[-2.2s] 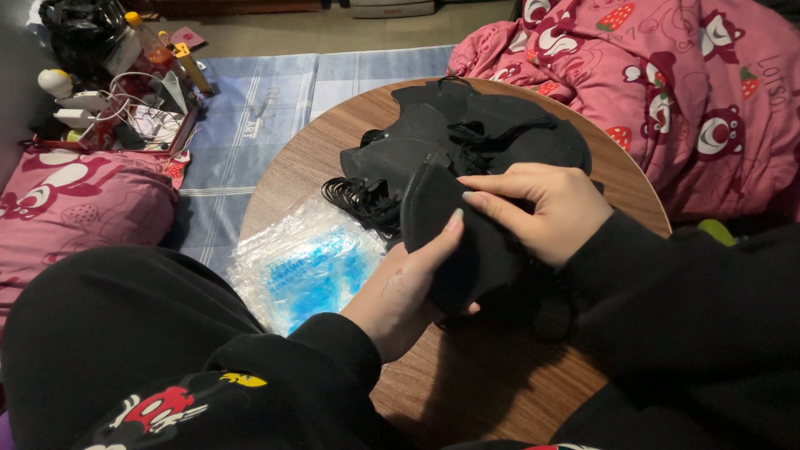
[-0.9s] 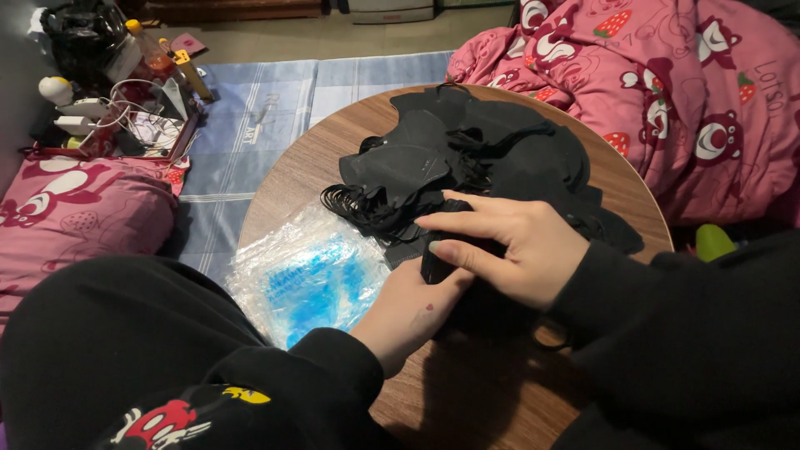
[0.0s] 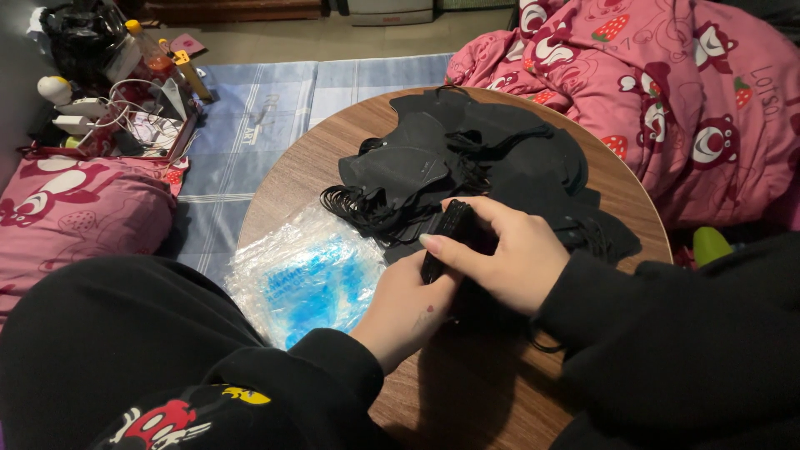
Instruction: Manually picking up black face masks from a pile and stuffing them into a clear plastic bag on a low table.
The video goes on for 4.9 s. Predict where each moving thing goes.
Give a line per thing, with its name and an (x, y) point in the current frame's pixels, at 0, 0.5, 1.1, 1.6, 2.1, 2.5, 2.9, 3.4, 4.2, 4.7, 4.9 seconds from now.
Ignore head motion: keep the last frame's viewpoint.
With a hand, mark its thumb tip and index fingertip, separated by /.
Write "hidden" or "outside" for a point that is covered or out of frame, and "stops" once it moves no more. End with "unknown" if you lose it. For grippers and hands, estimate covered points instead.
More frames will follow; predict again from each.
stack of black face masks: (460, 256) (457, 251) (456, 252) (456, 252) (456, 251) (456, 250) (456, 251) (457, 252) (476, 254) (491, 225) (491, 226)
left hand: (452, 268)/(460, 288) (448, 270)/(453, 277) (449, 267)/(450, 278) (447, 268)/(450, 276) (448, 266)/(450, 279) (446, 267)/(451, 278) (449, 264)/(452, 276) (456, 263)/(449, 276) (457, 265)/(433, 272) (367, 304)/(349, 265) (359, 310)/(346, 270)
right hand: (438, 250)/(447, 212) (434, 252)/(442, 203) (436, 253)/(439, 205) (436, 253)/(439, 206) (435, 252)/(440, 207) (436, 251)/(440, 208) (435, 251)/(440, 209) (426, 251)/(435, 204) (483, 212)/(489, 216) (499, 188)/(505, 190) (497, 188)/(502, 190)

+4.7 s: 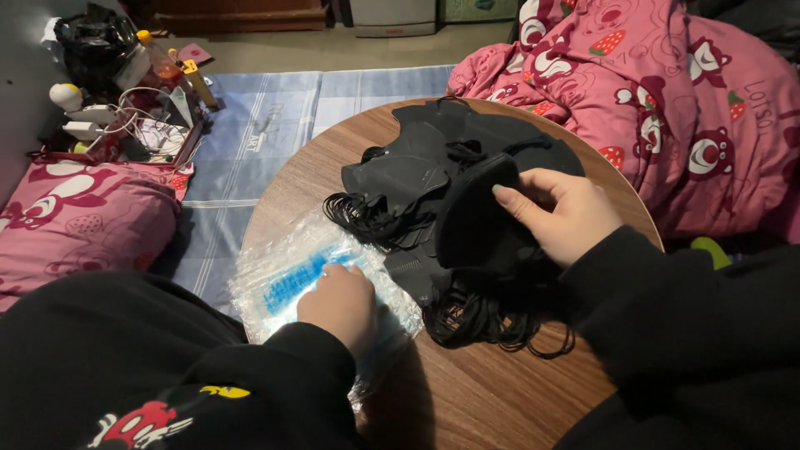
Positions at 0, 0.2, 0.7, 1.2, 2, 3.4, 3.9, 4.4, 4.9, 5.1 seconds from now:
stack of black face masks: (488, 231) (488, 232) (469, 280) (435, 318) (499, 200) (470, 273) (470, 289) (479, 285) (472, 279) (472, 280)
clear plastic bag with blue print: (318, 292) (317, 293) (351, 293) (402, 249) (444, 259) (429, 193) (449, 223) (430, 215) stops
left hand: (364, 309)/(347, 269) (356, 314)/(343, 274) (351, 228)/(343, 246) (418, 231)/(421, 239) (411, 208)/(457, 263) (400, 216)/(422, 213) (422, 245)/(441, 253) (437, 250)/(461, 214) (424, 248)/(446, 215) (435, 257)/(458, 222)
right hand: (496, 195)/(502, 196) (494, 194)/(499, 197) (469, 254)/(476, 262) (437, 272)/(420, 264) (539, 142)/(519, 143) (469, 245)/(444, 225) (457, 278)/(444, 256) (472, 246)/(464, 241) (480, 216)/(461, 220) (476, 222)/(460, 229)

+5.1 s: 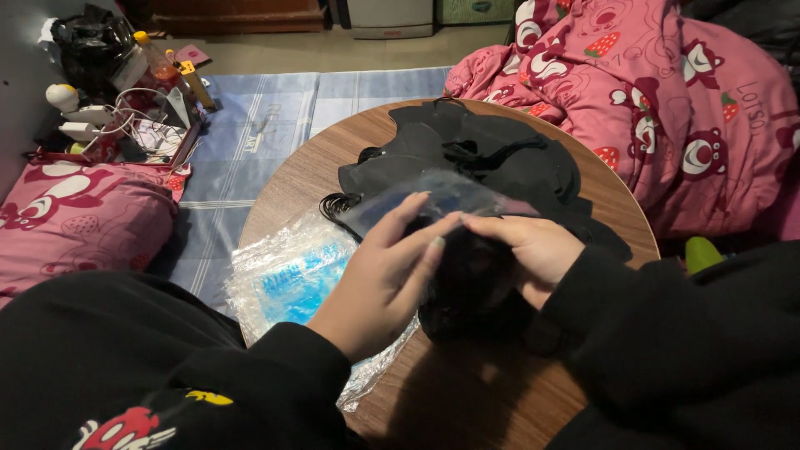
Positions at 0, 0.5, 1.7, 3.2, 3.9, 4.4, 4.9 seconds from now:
stack of black face masks: (472, 278) hidden (456, 257) stops
clear plastic bag with blue print: (435, 212) (472, 236) (497, 259) stops
left hand: (436, 254)/(458, 219) (514, 321)/(545, 280) (438, 234)/(422, 275) (442, 239)/(426, 284) stops

